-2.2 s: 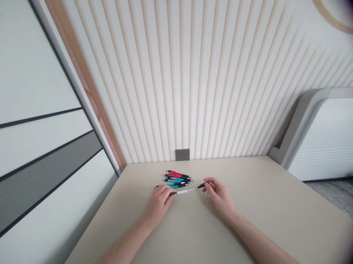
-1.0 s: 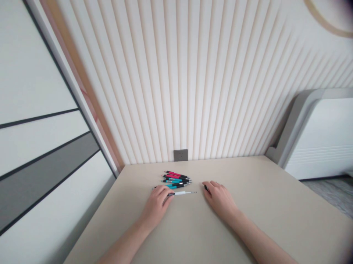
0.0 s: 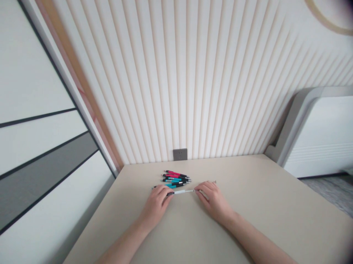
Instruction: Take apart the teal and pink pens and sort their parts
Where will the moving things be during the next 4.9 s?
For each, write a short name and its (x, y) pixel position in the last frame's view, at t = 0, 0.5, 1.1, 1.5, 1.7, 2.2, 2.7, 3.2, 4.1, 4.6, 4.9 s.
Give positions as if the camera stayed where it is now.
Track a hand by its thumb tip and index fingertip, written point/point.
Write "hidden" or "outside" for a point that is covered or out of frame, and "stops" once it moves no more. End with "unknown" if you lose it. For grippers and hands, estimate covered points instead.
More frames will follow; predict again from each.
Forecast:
white pen barrel: (176, 192) (176, 191) (175, 193) (175, 191) (171, 186) (170, 187) (170, 188) (172, 189) (176, 193) stops
white ink refill: (189, 191) (189, 187) (189, 190) (188, 190) (183, 181) (180, 182) (182, 182) (183, 184) (196, 189) (200, 197) (200, 208)
small pen spring: hidden hidden hidden (193, 190) (187, 180) (187, 180) (186, 180) (188, 182) hidden hidden hidden
teal pen with black grip: (172, 186) (172, 186) (172, 186) (172, 186) (172, 186) (172, 186) (165, 176) (167, 182) stops
teal pen with black grip: (175, 180) (175, 180) (175, 180) (175, 180) (175, 180) (169, 178) (163, 173) (163, 179) stops
pink pen with black grip: (175, 174) (175, 174) (175, 174) (175, 174) (175, 174) (174, 172) (173, 167) stops
left hand: (172, 195)/(174, 194) (171, 195)/(173, 194) (171, 195)/(173, 193) (171, 194)/(173, 193) (167, 191)/(169, 189) (166, 191)/(168, 190) (166, 192)/(168, 192) (167, 193)/(169, 192) (172, 196)/(173, 196) stops
right hand: (199, 192)/(195, 192) (203, 187)/(198, 187) (200, 190)/(196, 190) (199, 192)/(193, 187) (199, 189)/(195, 181) (179, 182)/(176, 176) (179, 175)/(174, 171) (188, 187)/(184, 181) (204, 183)/(202, 185) (202, 182)/(200, 185) (196, 193)/(193, 187)

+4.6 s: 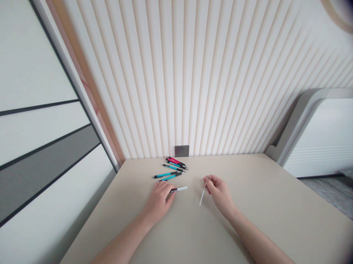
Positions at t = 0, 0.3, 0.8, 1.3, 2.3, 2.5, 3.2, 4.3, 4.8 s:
white ink refill: (203, 193) (202, 203) (198, 190) (200, 189) (200, 189) (199, 189) (202, 186) (187, 185) (187, 185)
right hand: (205, 178)/(202, 181) (198, 189)/(195, 183) (199, 191)/(193, 188) (202, 188)/(205, 197) (202, 190)/(205, 197) (202, 191)/(204, 195) (204, 189)/(202, 186) (189, 194)/(187, 194) (186, 192)/(187, 195)

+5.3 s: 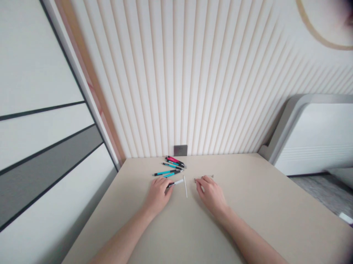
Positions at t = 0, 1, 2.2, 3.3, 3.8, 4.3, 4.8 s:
white pen barrel: (176, 183) (176, 184) (180, 189) (173, 187) (182, 192) (177, 188) (175, 190)
left hand: (172, 186)/(173, 186) (173, 187)/(174, 186) (175, 190)/(175, 187) (173, 192)/(177, 187) (178, 198)/(185, 193) (178, 197)/(178, 192) (177, 196)/(176, 193)
right hand: (198, 182)/(195, 185) (214, 179)/(212, 172) (189, 192)/(186, 194) (191, 193)/(189, 194) (192, 191)/(191, 195) (187, 198)/(187, 200) (187, 197)/(186, 199)

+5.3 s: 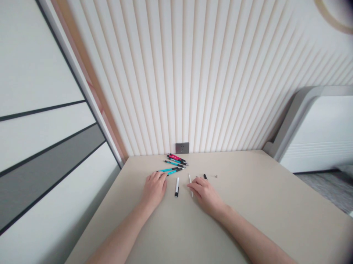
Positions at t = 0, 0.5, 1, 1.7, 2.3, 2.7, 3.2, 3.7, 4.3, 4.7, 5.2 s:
teal pen with black grip: (172, 172) (172, 172) (172, 172) (172, 172) (170, 173) (172, 173) (183, 181) stops
silver cone pen tip: hidden hidden hidden (182, 168) (182, 167) (185, 167) (198, 183) (199, 181) stops
left hand: (165, 180)/(169, 175) (180, 194)/(183, 190) (177, 189)/(179, 186) (165, 178)/(169, 174) (164, 178)/(166, 176) (166, 178)/(168, 176) (173, 183)/(177, 181) (175, 185)/(178, 183) (174, 184)/(175, 179) (171, 181)/(173, 180) (170, 180)/(173, 179)
right hand: (193, 188)/(187, 188) (191, 189)/(189, 191) (187, 187)/(186, 188) (186, 185)/(186, 187) (186, 185)/(186, 187) (188, 183)/(189, 180) (199, 181)/(199, 190) (201, 180)/(201, 188) (201, 178)/(200, 181) (200, 181)/(199, 179) (199, 181)/(198, 180)

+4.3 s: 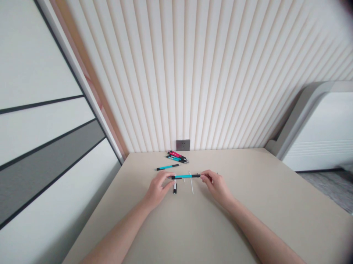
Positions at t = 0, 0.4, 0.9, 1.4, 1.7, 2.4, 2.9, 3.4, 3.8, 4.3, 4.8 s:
teal pen with black grip: (185, 177) (184, 177) (184, 177) (184, 176) (183, 174) (182, 172) (183, 174) (184, 175) (185, 180) (185, 181) (186, 184)
silver cone pen tip: (201, 175) (200, 177) (201, 178) (201, 175) (203, 172) (220, 174) stops
left hand: (174, 182)/(175, 176) (171, 178)/(173, 177) (170, 177)/(173, 177) (170, 178)/(173, 178) (169, 178)/(172, 177) (169, 177)/(171, 176) (170, 177)/(172, 177) (171, 178)/(173, 178) (173, 181)/(175, 180) (174, 182)/(175, 182) (174, 186)/(178, 184)
right hand: (202, 176)/(201, 179) (200, 179)/(199, 177) (199, 179)/(198, 177) (201, 177)/(198, 173) (204, 173)/(202, 172) (223, 176)/(218, 171) (222, 175)/(216, 168) (214, 169)/(211, 166) (199, 179)/(200, 191) (201, 181)/(200, 187) (199, 184)/(200, 194)

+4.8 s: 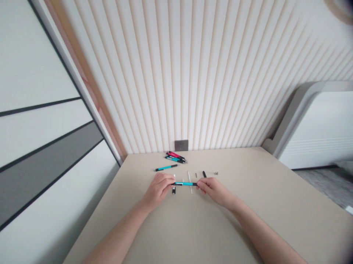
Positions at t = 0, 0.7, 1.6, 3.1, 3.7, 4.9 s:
right hand: (197, 183)/(198, 193) (197, 182)/(197, 185) (199, 181)/(200, 190) (198, 180)/(195, 183) (199, 181)/(197, 183) (196, 183)/(193, 182)

